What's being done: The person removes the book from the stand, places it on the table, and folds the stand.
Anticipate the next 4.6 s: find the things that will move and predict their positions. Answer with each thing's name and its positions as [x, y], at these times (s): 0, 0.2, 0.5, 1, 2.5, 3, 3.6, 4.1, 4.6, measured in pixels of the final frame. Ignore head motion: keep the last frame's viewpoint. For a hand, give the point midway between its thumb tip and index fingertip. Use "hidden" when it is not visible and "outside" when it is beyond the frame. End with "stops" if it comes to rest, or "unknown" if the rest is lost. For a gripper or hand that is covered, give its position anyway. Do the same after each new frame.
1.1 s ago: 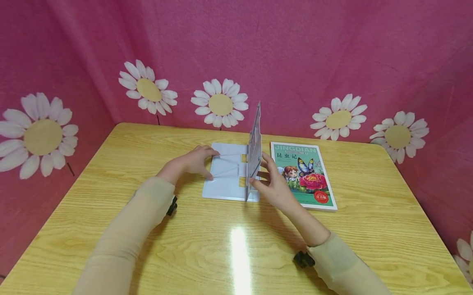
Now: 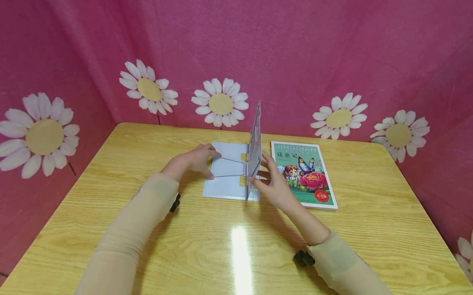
lavender unicorn folding book stand: [241, 166] [241, 166] [241, 167] [240, 167] [234, 161] [232, 162] [230, 161] [228, 162] [225, 163]
left hand: [222, 166] [223, 167] [222, 166] [217, 162] [235, 133] [226, 136] [216, 139] [208, 144] [201, 149]
right hand: [257, 163] [256, 163] [256, 163] [254, 164] [237, 165] [235, 166] [243, 162] [252, 162] [254, 162]

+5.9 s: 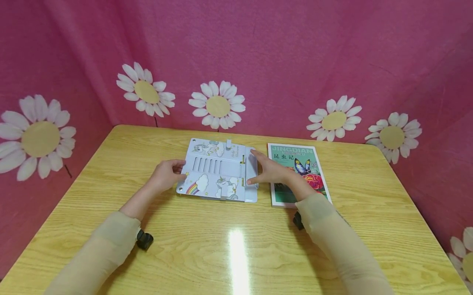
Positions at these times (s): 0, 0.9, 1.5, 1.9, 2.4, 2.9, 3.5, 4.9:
left hand: [191, 167] [191, 170] [193, 162] [211, 168] [226, 183] [232, 190] [232, 192] [232, 144]

